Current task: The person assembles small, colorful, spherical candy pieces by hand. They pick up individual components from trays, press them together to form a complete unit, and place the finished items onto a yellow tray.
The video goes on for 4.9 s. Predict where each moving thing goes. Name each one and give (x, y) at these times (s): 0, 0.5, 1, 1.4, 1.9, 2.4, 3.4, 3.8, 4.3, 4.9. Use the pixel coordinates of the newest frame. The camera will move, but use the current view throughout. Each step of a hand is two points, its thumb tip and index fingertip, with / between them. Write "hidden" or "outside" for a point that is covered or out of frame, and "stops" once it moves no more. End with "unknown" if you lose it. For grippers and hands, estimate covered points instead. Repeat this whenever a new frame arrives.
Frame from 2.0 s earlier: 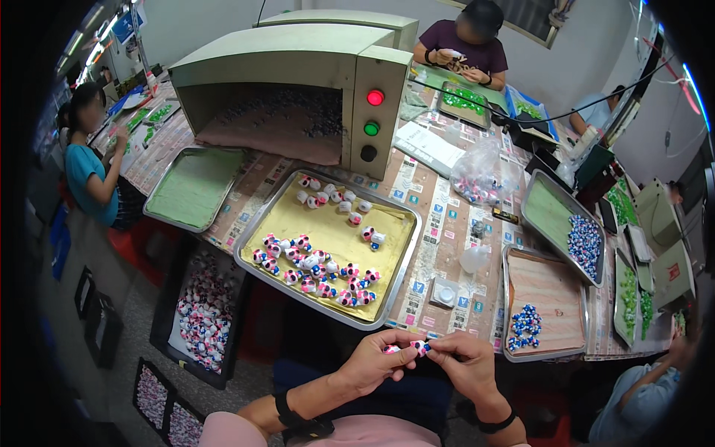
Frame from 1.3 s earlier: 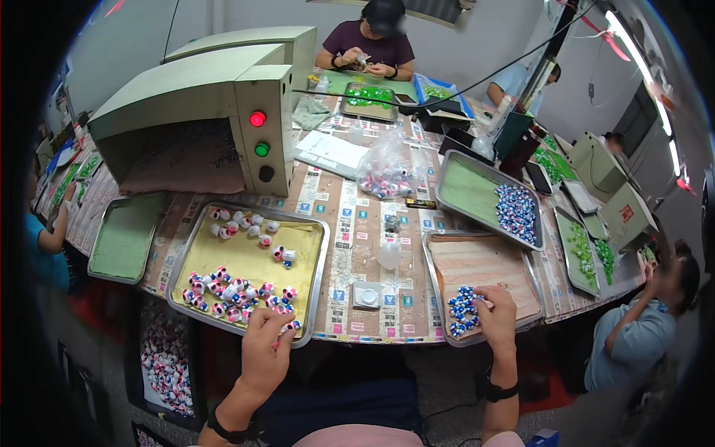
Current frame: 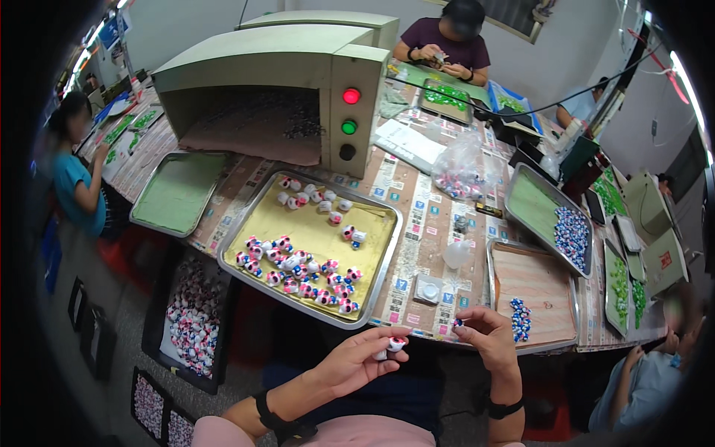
white and pink candy head: (380, 354) (372, 346) (373, 352) (376, 348) (379, 342) (378, 347) (293, 290) (360, 328) (392, 335) (384, 339)
small blue candy body: (458, 323) (447, 301) (451, 297) (429, 310) (413, 338) (412, 348) hidden hidden hidden hidden
small blue candy body: hidden hidden hidden hidden hidden hidden hidden (511, 306) (472, 314) (442, 292)
left hand: (386, 340)/(405, 330) (385, 347)/(400, 337) (385, 354)/(398, 343) (390, 337)/(401, 327) (397, 343)/(401, 331) (398, 350)/(403, 338) (307, 293)/(312, 280) (364, 332)/(365, 322) (387, 335)/(402, 321) (380, 339)/(394, 328)
right hand: (460, 330)/(461, 318) (449, 305)/(449, 297) (439, 294)/(438, 288) (433, 316)/(434, 305) (416, 345)/(416, 332) (413, 351)/(413, 341) (527, 324)/(529, 316) (509, 308)/(512, 298) (475, 319)/(470, 308) (445, 296)/(443, 287)

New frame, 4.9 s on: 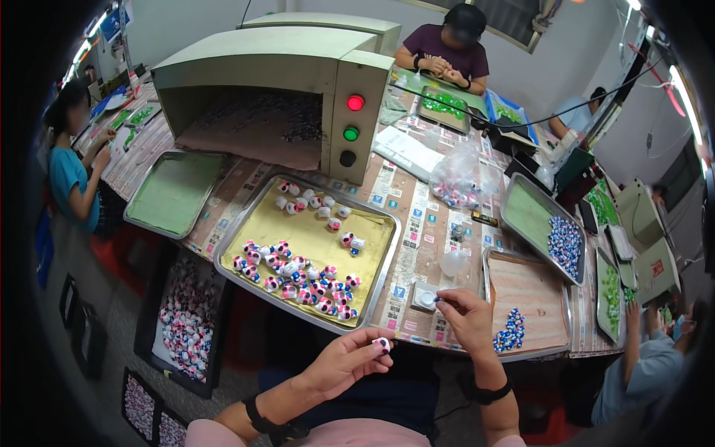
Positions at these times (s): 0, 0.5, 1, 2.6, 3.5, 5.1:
white and pink candy head: (382, 345) (386, 345) (398, 338) (295, 248) hidden hidden
small blue candy body: (438, 299) (433, 299) (428, 304) (303, 252) hidden hidden
left hand: (378, 346)/(392, 335) (380, 345)/(394, 335) (392, 342)/(402, 328) (300, 251)/(297, 244) (340, 240)/(349, 213) (293, 262)/(313, 254)
right hand: (441, 304)/(440, 294) (435, 302)/(434, 295) (433, 311)/(433, 302) (424, 345)/(422, 336) (439, 348)/(438, 339) (520, 337)/(519, 331)

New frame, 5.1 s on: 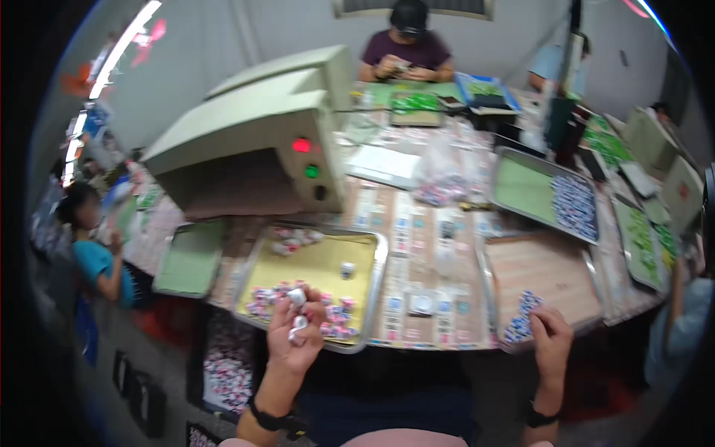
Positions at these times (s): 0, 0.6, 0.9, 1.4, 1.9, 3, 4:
white and pink candy head: (296, 297) (395, 374) (405, 376) (410, 363) (407, 360) (407, 348) (398, 350)
white and pink candy head: hidden (369, 396) (379, 399) (383, 393) (381, 391) (385, 381) hidden
small blue candy body: hidden hidden (523, 305) (489, 330) (432, 303) (415, 343) (406, 350)
left hand: (285, 299)/(300, 288) (384, 369)/(399, 362) (395, 370)/(412, 365) (396, 363)/(412, 355) (393, 361)/(410, 349) (397, 353)/(408, 340) (396, 353)/(400, 340)
right hand: (534, 320)/(533, 314) (530, 312)/(530, 304) (525, 308)/(527, 300) (485, 337)/(485, 323) (436, 310)/(433, 299) (422, 345)/(420, 334) (413, 357)/(410, 345)

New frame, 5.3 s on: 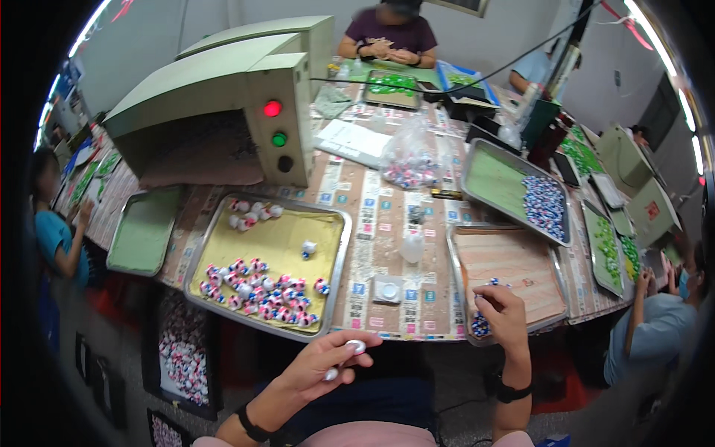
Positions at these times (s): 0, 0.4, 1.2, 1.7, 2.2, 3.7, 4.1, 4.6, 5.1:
white and pink candy head: (355, 346) (366, 346) (365, 337) (370, 340) (370, 347) hidden hidden hidden hidden
white and pink candy head: hidden hidden hidden (346, 350) (343, 351) (362, 346) (359, 350) (367, 353) (365, 351)
white and pink candy head: (332, 373) (340, 376) (342, 370) (347, 371) hidden (355, 362) (346, 368) (343, 362) (341, 356)
small blue candy body: (478, 295) (417, 303) (395, 299) (376, 341) (379, 346) hidden hidden hidden hidden
small blue candy body: hidden hidden hidden hidden hidden hidden (415, 305) (398, 287) (393, 296)
left hand: (354, 345)/(371, 334) (358, 346)/(375, 332) (358, 341)/(371, 327) (367, 347)/(375, 332) (369, 350)/(376, 337) (359, 344)/(375, 332) (349, 347)/(366, 340) (353, 354)/(365, 343) (357, 354)/(366, 339)
right hand: (477, 301)/(477, 294) (421, 309)/(419, 299) (403, 304)/(402, 295) (382, 346)/(382, 333) (382, 353)/(380, 340) (438, 325)/(438, 314) (417, 310)/(412, 301) (402, 292)/(400, 286) (399, 303)/(398, 296)

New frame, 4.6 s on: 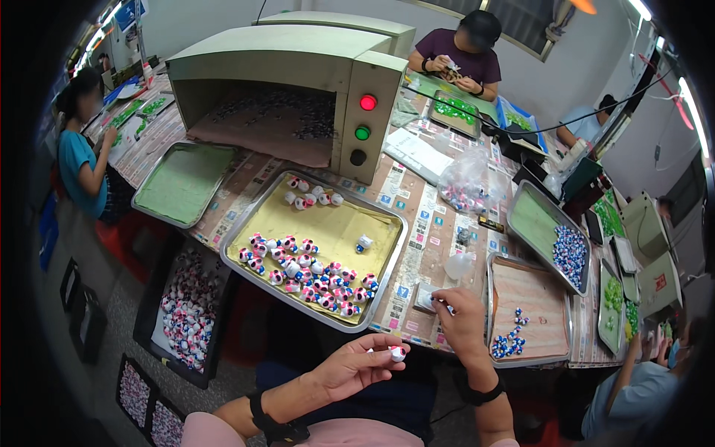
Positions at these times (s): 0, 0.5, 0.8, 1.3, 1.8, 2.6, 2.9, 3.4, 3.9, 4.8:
white and pink candy head: (398, 353) (396, 351) (398, 348) (400, 355) (383, 318) hidden hidden hidden hidden hidden
white and pink candy head: (374, 357) (372, 351) (372, 350) (371, 354) (350, 324) (346, 283) (378, 336) (392, 344) (386, 347) (399, 340)
small blue candy body: (435, 298) (431, 305) (414, 346) (409, 354) (394, 320) hidden hidden hidden hidden hidden
small blue candy body: hidden hidden hidden hidden hidden (518, 312) (515, 314) (457, 322) (439, 301) (413, 340)
left hand: (386, 351)/(397, 343) (389, 352)/(399, 340) (390, 353)/(400, 338) (394, 359)/(399, 345) (382, 321)/(382, 309) (350, 293)/(363, 277) (384, 343)/(394, 330) (388, 344)/(404, 331) (383, 348)/(397, 338) (394, 344)/(401, 331)
right hand: (437, 303)/(437, 297) (435, 313)/(436, 305) (419, 350)/(421, 336) (410, 358)/(411, 347) (420, 343)/(419, 328) (518, 318)/(522, 308) (510, 315)/(512, 307) (460, 325)/(458, 317) (443, 307)/(442, 299) (420, 343)/(421, 332)

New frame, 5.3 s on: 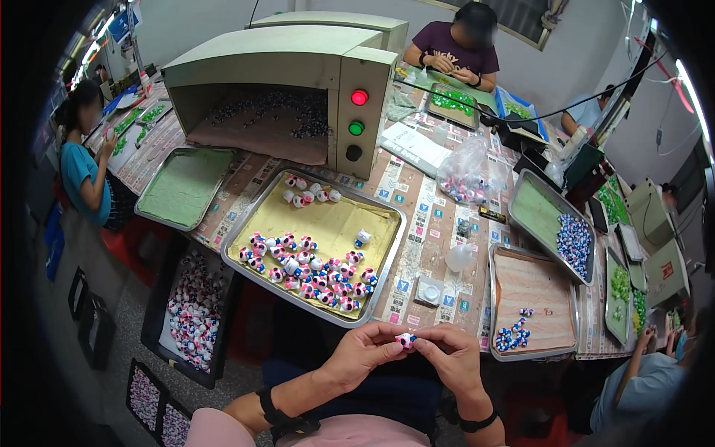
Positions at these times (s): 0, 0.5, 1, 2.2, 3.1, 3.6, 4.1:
white and pink candy head: (404, 341) (392, 340) (335, 244) hidden hidden hidden hidden
handful of white and pink candy heads: (313, 194) (313, 194) (313, 194) (311, 187) (277, 277) (406, 357) (401, 355)
small blue candy body: hidden hidden hidden hidden (528, 311) (530, 314) (470, 327)
left hand: (397, 345)/(405, 331) (387, 342)/(395, 327) (338, 250)/(336, 239) (316, 204)/(312, 197) (262, 258)/(273, 250) (390, 341)/(403, 336) (398, 346)/(411, 334)
right hand: (415, 344)/(416, 333) (406, 345)/(405, 332) (424, 332)/(421, 324) (420, 353)/(418, 343) (539, 327)/(541, 320) (525, 315)/(528, 309) (467, 333)/(470, 321)

